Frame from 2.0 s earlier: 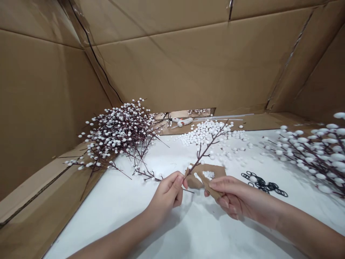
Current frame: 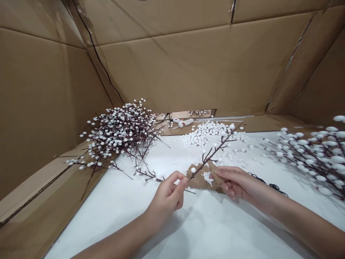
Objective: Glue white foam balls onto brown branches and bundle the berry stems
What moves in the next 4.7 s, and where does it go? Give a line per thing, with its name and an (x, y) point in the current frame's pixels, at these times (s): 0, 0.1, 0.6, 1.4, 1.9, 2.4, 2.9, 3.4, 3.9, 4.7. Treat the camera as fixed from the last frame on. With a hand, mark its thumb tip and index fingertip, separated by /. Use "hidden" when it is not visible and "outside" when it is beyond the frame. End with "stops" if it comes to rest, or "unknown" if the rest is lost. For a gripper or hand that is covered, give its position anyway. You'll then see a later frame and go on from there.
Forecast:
brown branch with white berries: (209, 158) (213, 159) (219, 168) (206, 163) (204, 161) (210, 164) stops
small cardboard glue applicator strip: (215, 173) (217, 172) (219, 158) (220, 165) (220, 165) (222, 156) (226, 151) stops
left hand: (188, 178)/(184, 188) (189, 180)/(186, 191) (191, 186)/(190, 199) (186, 177)/(186, 192) (184, 175)/(185, 191) (186, 178)/(189, 196) stops
right hand: (213, 170)/(221, 183) (216, 168)/(224, 180) (220, 162)/(227, 172) (220, 162)/(219, 174) (220, 163)/(228, 175) (223, 157)/(231, 169) (227, 153)/(234, 165) (231, 153)/(230, 158) (231, 152)/(234, 160) (231, 152)/(235, 162)

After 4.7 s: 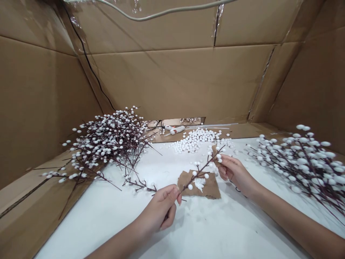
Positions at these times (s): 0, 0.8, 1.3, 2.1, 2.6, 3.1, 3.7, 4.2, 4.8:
brown branch with white berries: (199, 172) (199, 173) (198, 171) (198, 172) (199, 170) (198, 170) (197, 169) (195, 169) (193, 168)
small cardboard glue applicator strip: (216, 155) (215, 156) (215, 156) (222, 152) (226, 150) (225, 151) (224, 152) stops
right hand: (218, 158)/(222, 167) (217, 158)/(221, 168) (216, 158)/(218, 167) (223, 152)/(227, 164) (227, 150)/(227, 160) (226, 152)/(225, 160) (224, 152)/(223, 161) (224, 152)/(225, 163) (223, 153)/(225, 164)

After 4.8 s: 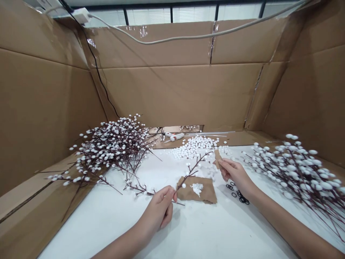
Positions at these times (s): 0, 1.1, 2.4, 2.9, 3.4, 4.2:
brown branch with white berries: (190, 172) (189, 170) (185, 159) (187, 161) (188, 162) (193, 160)
small cardboard glue applicator strip: (218, 159) (211, 174) (208, 196) stops
handful of white foam balls: hidden hidden hidden hidden (212, 145) (208, 163)
left hand: (174, 188)/(175, 203) (173, 187)/(174, 202) (179, 174)/(182, 186) unknown
right hand: (218, 159)/(221, 170) (210, 172)/(221, 183) (224, 149)/(216, 144) (210, 149)/(209, 150) (211, 147)/(211, 147) (203, 158)/(204, 158)

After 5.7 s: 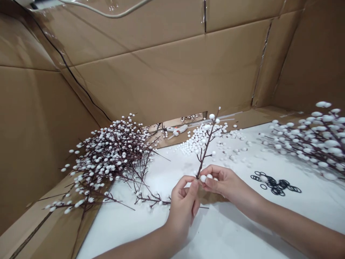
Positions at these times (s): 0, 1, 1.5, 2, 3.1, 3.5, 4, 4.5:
brown branch with white berries: (203, 158) (206, 157) (206, 156) (207, 158) (209, 161) (208, 161) (202, 163) (201, 169)
handful of white foam balls: (206, 178) (207, 177) (208, 177) (208, 178) (215, 182) (213, 183) (215, 176) (208, 162)
left hand: (195, 178)/(199, 188) (199, 180)/(200, 189) (198, 182)/(199, 191) (199, 182)/(200, 191) (200, 185)/(200, 194) (200, 185)/(200, 193) (203, 184)/(204, 190) (208, 185)/(205, 166)
right hand: (202, 177)/(200, 177) (204, 176)/(202, 177) (205, 174)/(202, 177) (205, 175)/(205, 179) (204, 181)/(206, 185) (204, 182)/(205, 185) (206, 177)/(203, 175) (212, 158)/(209, 165)

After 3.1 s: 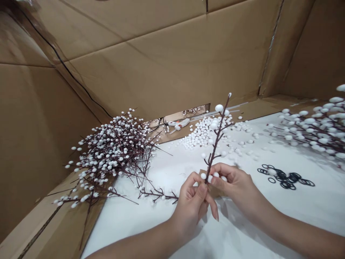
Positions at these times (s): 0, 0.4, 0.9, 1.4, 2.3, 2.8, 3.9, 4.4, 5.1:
brown branch with white berries: (213, 155) (212, 155) (205, 157) (204, 164) (187, 161) (191, 166) (198, 170) (199, 172) (200, 173)
handful of white foam balls: (219, 177) (217, 177) (219, 170) (211, 156) (219, 157) (218, 153) (221, 165) (220, 167) (222, 170)
left hand: (203, 181)/(204, 190) (203, 180)/(203, 188) (207, 180)/(207, 185) (211, 180)/(209, 161) (190, 151)/(196, 161) (197, 156)/(200, 161) (210, 175)/(202, 169) (212, 176)/(210, 173) (212, 176)/(206, 173)
right hand: (207, 176)/(209, 180) (207, 177)/(209, 180) (209, 171)/(206, 169) (216, 152)/(212, 159) (217, 154)/(211, 151) (217, 149)/(213, 153) (215, 166)/(213, 165) (214, 166)/(213, 167) (216, 169)/(214, 170)

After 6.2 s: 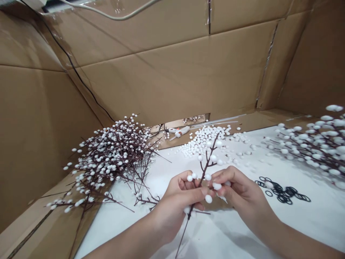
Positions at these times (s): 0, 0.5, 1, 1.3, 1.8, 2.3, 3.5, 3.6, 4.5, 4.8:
brown branch with white berries: (199, 185) (201, 186) (200, 186) (202, 188) (188, 194) (196, 194) (186, 202) (179, 203) (189, 204) (190, 204)
handful of white foam balls: (219, 186) (218, 187) (217, 188) (219, 176) (216, 187) (221, 179) (211, 166) (211, 167) (211, 172) (211, 173)
left hand: (212, 188)/(199, 187) (214, 193)/(201, 190) (213, 193)/(200, 189) (203, 177)/(206, 179) (202, 172)/(198, 170) (195, 171)/(194, 168) (192, 165)/(199, 176) (193, 166)/(196, 179) (200, 178)/(197, 191) (201, 179)/(205, 187)
right hand: (217, 182)/(215, 187) (215, 185)/(214, 190) (213, 185)/(214, 190) (214, 175)/(212, 178) (204, 183)/(197, 179) (218, 161)/(208, 170) (215, 162)/(208, 164) (214, 163)/(207, 163) (214, 168)/(207, 171) (214, 168)/(207, 173)

